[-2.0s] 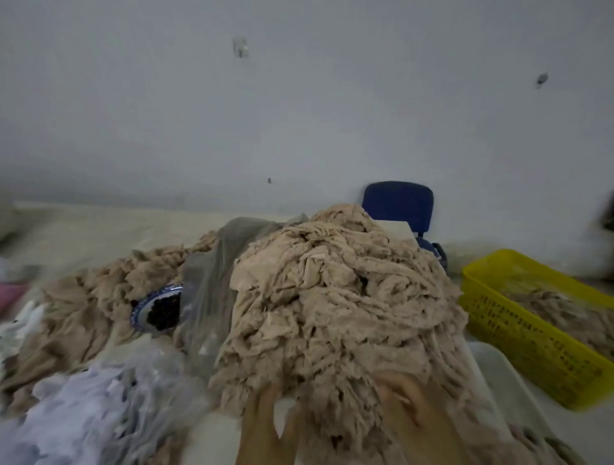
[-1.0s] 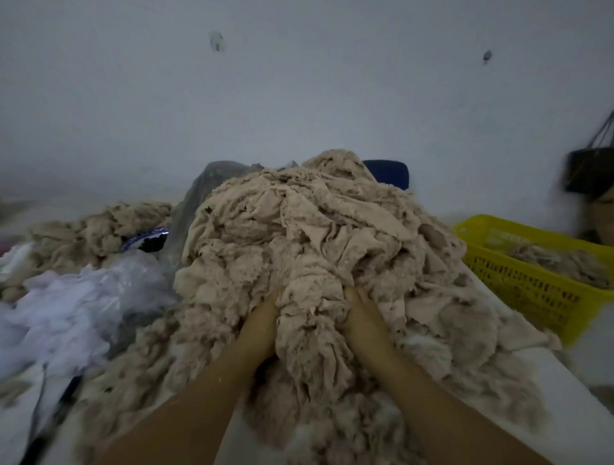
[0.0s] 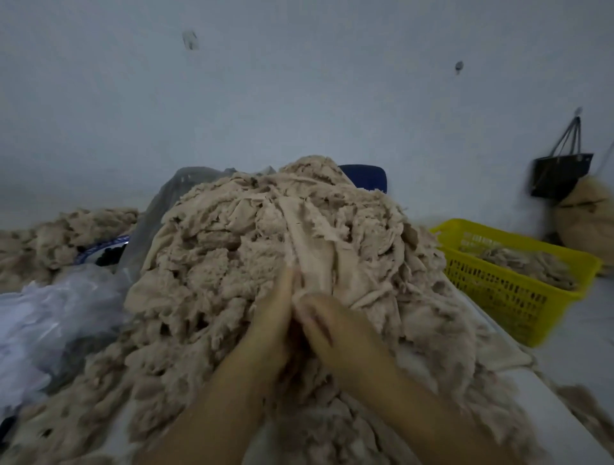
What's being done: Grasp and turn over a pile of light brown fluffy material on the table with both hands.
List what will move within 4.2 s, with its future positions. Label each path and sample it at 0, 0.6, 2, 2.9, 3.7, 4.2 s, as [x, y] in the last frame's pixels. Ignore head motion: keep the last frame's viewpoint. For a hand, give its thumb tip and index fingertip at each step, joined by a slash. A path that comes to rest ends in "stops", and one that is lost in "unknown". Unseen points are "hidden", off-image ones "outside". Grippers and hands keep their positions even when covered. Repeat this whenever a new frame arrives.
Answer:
pile of light brown fluffy fabric: [293, 273] [291, 283] stops
left hand: [300, 263]/[321, 282] [302, 259]/[316, 263] [355, 266]/[359, 260] [254, 252]/[264, 245] [294, 245]/[313, 255] [356, 275]/[345, 274]
right hand: [294, 311]/[295, 325] [310, 270]/[319, 292] [378, 224]/[359, 221] [453, 233]/[435, 239] [334, 284]/[349, 317] [392, 251]/[370, 259]

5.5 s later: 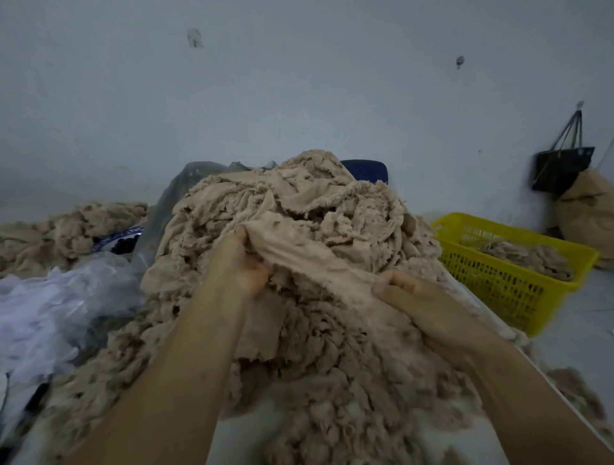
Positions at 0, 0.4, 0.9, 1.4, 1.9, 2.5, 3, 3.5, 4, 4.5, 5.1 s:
left hand: [255, 223]/[270, 223] [358, 255]/[360, 274] [380, 268]/[390, 293] [412, 398]/[401, 347] [366, 378]/[371, 376] [263, 230]/[268, 225] [375, 284]/[375, 294] [373, 256]/[374, 261] [312, 252]/[327, 255] [325, 276]/[325, 292] [276, 242]/[299, 244]
right hand: [369, 279]/[374, 300] [366, 261]/[363, 268] [340, 302]/[342, 285] [411, 323]/[419, 331] [375, 329]/[383, 337] [445, 283]/[420, 307] [377, 289]/[365, 283] [401, 281]/[395, 275] [370, 284]/[364, 286] [324, 288]/[296, 272] [307, 295]/[311, 302]

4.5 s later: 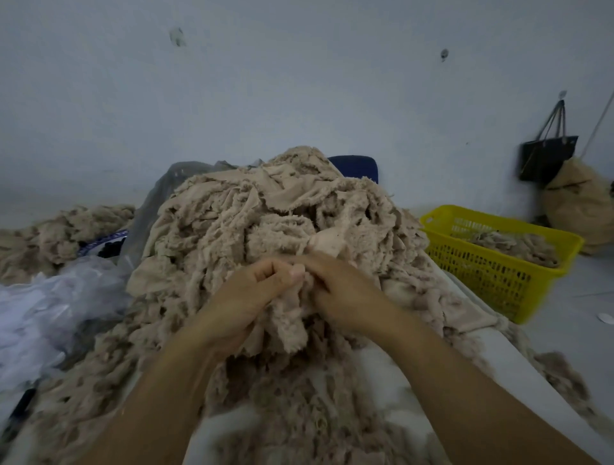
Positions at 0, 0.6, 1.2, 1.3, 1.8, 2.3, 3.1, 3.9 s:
left hand: [304, 269]/[306, 285] [255, 238]/[279, 240] [340, 269]/[314, 287] [333, 263]/[321, 293] [304, 244]/[323, 246] [324, 278]/[338, 287] [250, 245]/[266, 235] [300, 248]/[299, 223]
right hand: [307, 282]/[280, 267] [291, 289]/[295, 296] [325, 272]/[331, 279] [333, 269]/[335, 280] [298, 273]/[286, 264] [402, 256]/[399, 265] [428, 263]/[430, 288] [327, 254]/[321, 249]

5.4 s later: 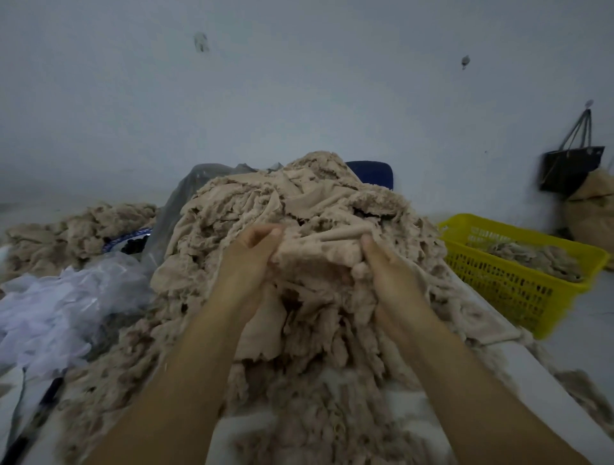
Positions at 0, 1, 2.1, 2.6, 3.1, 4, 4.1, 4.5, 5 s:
left hand: [278, 231]/[287, 230] [290, 214]/[306, 220] [376, 272]/[382, 279] [333, 263]/[329, 281] [246, 243]/[256, 242] [342, 230]/[368, 264] [337, 233]/[371, 253] [261, 226]/[290, 234] [279, 225]/[304, 223]
right hand: [357, 233]/[342, 232] [401, 264]/[413, 278] [367, 265]/[353, 272] [347, 299]/[346, 292] [369, 281]/[383, 305] [384, 233]/[364, 236] [364, 251]/[349, 260] [429, 264]/[398, 264] [342, 297]/[357, 313]

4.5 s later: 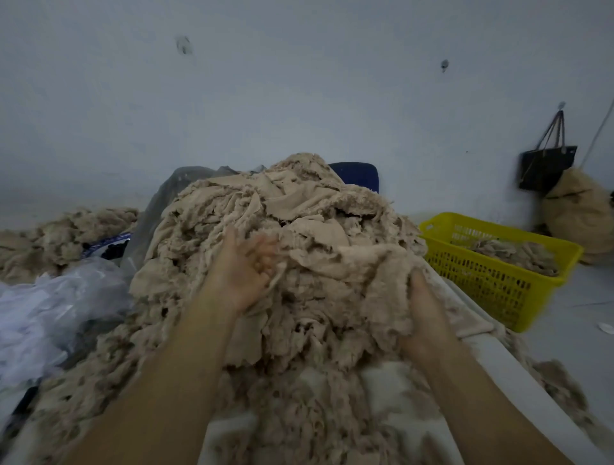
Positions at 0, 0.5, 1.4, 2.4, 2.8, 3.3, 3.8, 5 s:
left hand: [240, 228]/[269, 235] [257, 227]/[282, 224] [294, 235]/[308, 250] [303, 287]/[285, 304] [293, 263]/[271, 301] [251, 207]/[266, 216] [333, 268]/[333, 282] [357, 272]/[349, 259]
right hand: [404, 262]/[375, 262] [319, 296]/[334, 311] [328, 264]/[330, 278] [347, 261]/[340, 268] [368, 259]/[364, 273] [308, 245]/[309, 229] [337, 258]/[325, 259] [382, 282]/[363, 290]

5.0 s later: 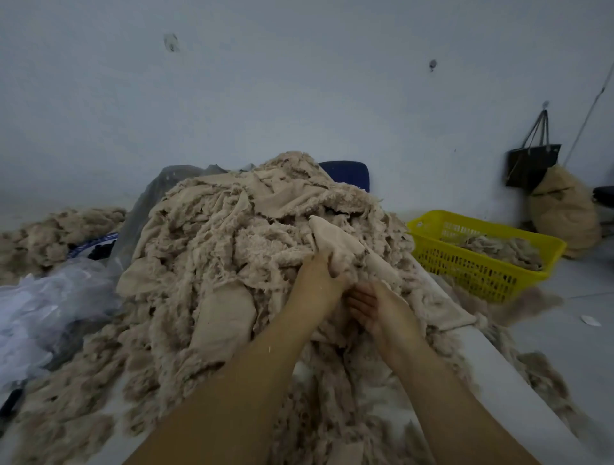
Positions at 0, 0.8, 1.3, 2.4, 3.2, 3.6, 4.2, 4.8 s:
pile of light brown fluffy fabric: [274, 267] [271, 268] [265, 275] [272, 277] [266, 273] stops
left hand: [344, 268]/[336, 256] [185, 266]/[198, 252] [158, 265]/[169, 258] [230, 306]/[213, 269] [297, 271]/[313, 281] [265, 234]/[280, 236] [303, 276]/[291, 299] [198, 240]/[211, 244]
right hand: [369, 278]/[350, 286] [389, 261]/[382, 256] [404, 293]/[392, 288] [369, 270]/[356, 271] [332, 255]/[314, 259] [270, 281]/[265, 282] [296, 268]/[290, 277] [323, 304]/[318, 311]

